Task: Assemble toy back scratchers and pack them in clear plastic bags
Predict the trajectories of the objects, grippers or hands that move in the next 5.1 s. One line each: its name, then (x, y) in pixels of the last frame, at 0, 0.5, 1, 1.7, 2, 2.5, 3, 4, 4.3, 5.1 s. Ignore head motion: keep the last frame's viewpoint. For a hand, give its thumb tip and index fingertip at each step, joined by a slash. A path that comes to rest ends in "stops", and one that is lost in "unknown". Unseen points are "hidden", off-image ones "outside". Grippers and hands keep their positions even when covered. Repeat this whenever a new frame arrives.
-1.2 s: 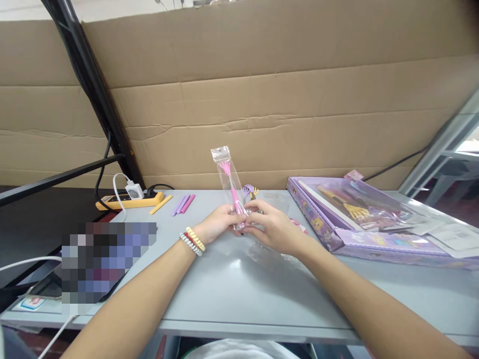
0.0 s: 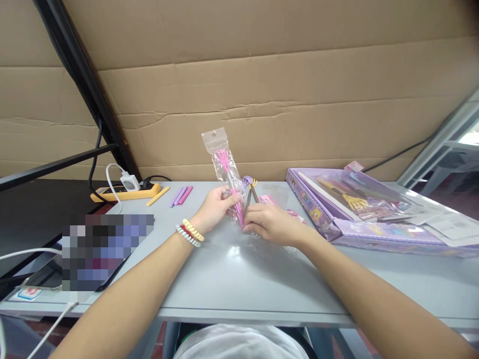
pink back scratcher in clear bag: (228, 177) (226, 173) (229, 173) (241, 172) (229, 162) (243, 169) (244, 173) (238, 187) (238, 189) (245, 190)
empty clear plastic bag: (269, 245) (269, 245) (269, 245) (269, 245) (269, 245) (269, 245) (283, 258) (296, 270) stops
left hand: (243, 194)/(240, 193) (246, 193)/(243, 188) (255, 218)/(247, 184) (251, 216)/(252, 189) (238, 198)/(232, 186) (227, 197)/(231, 192) (219, 196)/(225, 191) (210, 197)/(217, 195) (210, 198)/(216, 196) (213, 196)/(221, 195)
right hand: (246, 226)/(246, 231) (245, 218)/(251, 221) (246, 217)/(258, 218) (242, 213)/(255, 223) (260, 187)/(266, 207) (264, 205)/(265, 206) (274, 208)/(273, 210) (266, 209)/(272, 205) (267, 202)/(273, 209) (278, 192)/(280, 195)

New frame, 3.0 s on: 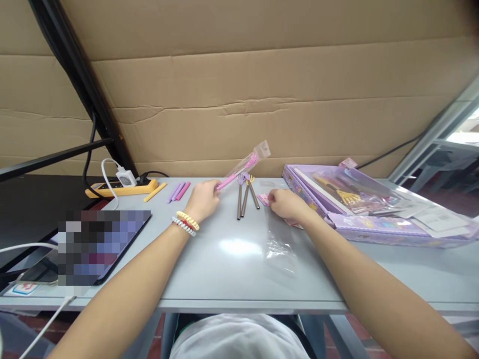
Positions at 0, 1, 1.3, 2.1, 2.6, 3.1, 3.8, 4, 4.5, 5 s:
pink back scratcher in clear bag: (242, 169) (235, 183) (235, 185) (242, 186) (240, 186) (233, 181) (235, 182) (235, 181) (237, 183) (242, 187)
empty clear plastic bag: (279, 250) (293, 262) stops
left hand: (216, 191)/(223, 187) (208, 193)/(214, 191) (207, 194)/(214, 192) (211, 192)/(219, 191) (206, 188)/(213, 186) (201, 188)/(207, 185) (204, 188)/(210, 185) (203, 188)/(210, 186) (205, 189)/(212, 187) (208, 191)/(214, 190)
right hand: (270, 204)/(270, 206) (263, 204)/(269, 200) (263, 198)/(270, 205) (275, 188)/(277, 191) (279, 187)/(282, 189) (275, 182)/(285, 170) (274, 177)/(272, 176) (277, 176)/(270, 176) (270, 180)/(274, 179) (271, 178)/(272, 180)

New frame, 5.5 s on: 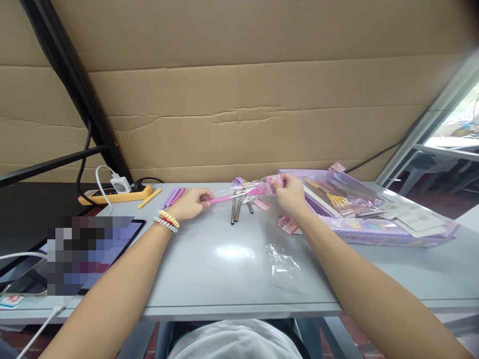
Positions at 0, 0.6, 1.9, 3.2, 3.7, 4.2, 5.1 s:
pink back scratcher in clear bag: (241, 193) (238, 170) (247, 180) (303, 134) hidden hidden (343, 194)
pink label card: (274, 182) (262, 147) (258, 144) (295, 130) hidden hidden hidden
left hand: (210, 204)/(214, 202) (213, 196)/(213, 192) (239, 209)/(235, 207) (237, 195)/(234, 203) (239, 211)/(239, 216) (235, 225)/(235, 228) (231, 221)/(232, 218)
right hand: (272, 181)/(274, 184) (265, 178)/(273, 170) (244, 201)/(252, 186) (301, 142)/(289, 134) (312, 169)/(316, 173) unknown

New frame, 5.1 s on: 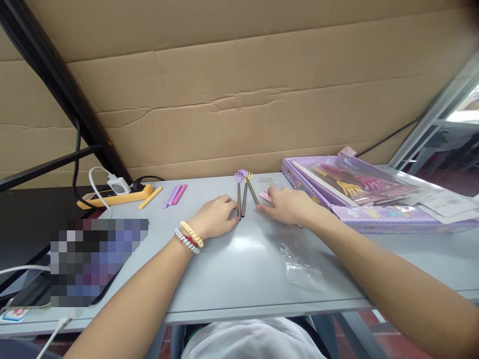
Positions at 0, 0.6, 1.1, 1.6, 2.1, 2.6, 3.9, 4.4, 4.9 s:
yellow handle sleeve: (150, 197) (150, 197) (150, 197) (150, 197) hidden hidden (225, 196) stops
left hand: (238, 217)/(238, 213) (234, 212)/(232, 204) (180, 188)/(177, 192) (186, 195)/(181, 199) (169, 190)/(163, 190) (162, 198)/(157, 196) (224, 199)/(227, 198) (226, 203)/(226, 203) (222, 201)/(226, 200)
right hand: (257, 206)/(269, 200) (257, 203)/(264, 190) (257, 197)/(262, 191) (261, 188)/(263, 194) (260, 189)/(263, 196) (260, 189)/(263, 197) (267, 191)/(263, 190) (258, 207)/(254, 196) (251, 214)/(248, 206)

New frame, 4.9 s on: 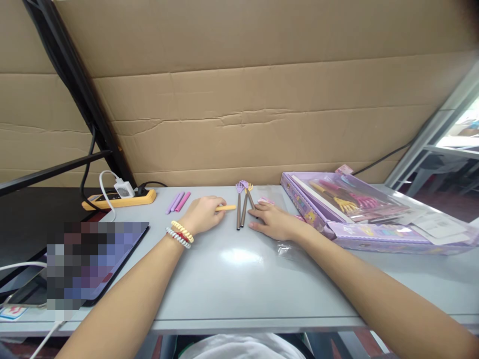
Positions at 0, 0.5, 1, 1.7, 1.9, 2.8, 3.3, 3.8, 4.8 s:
yellow claw on metal rod: (245, 204) (245, 204) (245, 204) (245, 204) (245, 204) (253, 215) (265, 186) (288, 202) (291, 200)
purple claw on metal rod: (250, 198) (255, 197) (257, 192) (236, 210) stops
right hand: (250, 225)/(247, 217) (260, 213)/(262, 218) (267, 212)/(259, 206) (244, 222)/(240, 220) (247, 216)/(246, 224) (253, 216)/(261, 227) (258, 196)/(263, 203) (262, 192)/(265, 201) (266, 193)/(261, 200)

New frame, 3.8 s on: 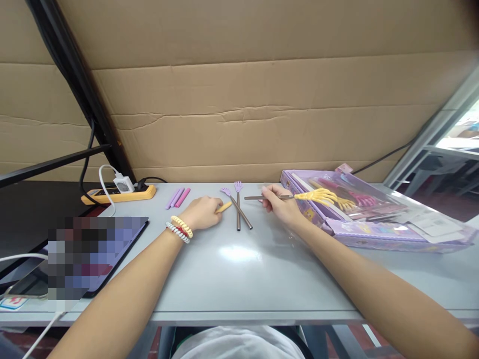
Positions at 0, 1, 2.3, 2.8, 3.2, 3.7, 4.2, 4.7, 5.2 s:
yellow handle sleeve: (223, 207) (228, 201) (205, 197) hidden hidden hidden hidden hidden hidden
yellow claw on metal rod: (288, 197) (290, 196) (254, 187) (247, 194) (247, 194) (246, 194) (245, 197) stops
left hand: (218, 213)/(222, 209) (221, 204)/(228, 204) (216, 198)/(207, 203) (211, 200)/(201, 207) stops
right hand: (262, 189)/(264, 199) (265, 190)/(261, 197) (277, 178)/(276, 183) (266, 187)/(267, 190) (267, 188)/(267, 189) (267, 192)/(264, 186) (265, 189)/(264, 189) (268, 188)/(262, 191) (273, 183)/(262, 207)

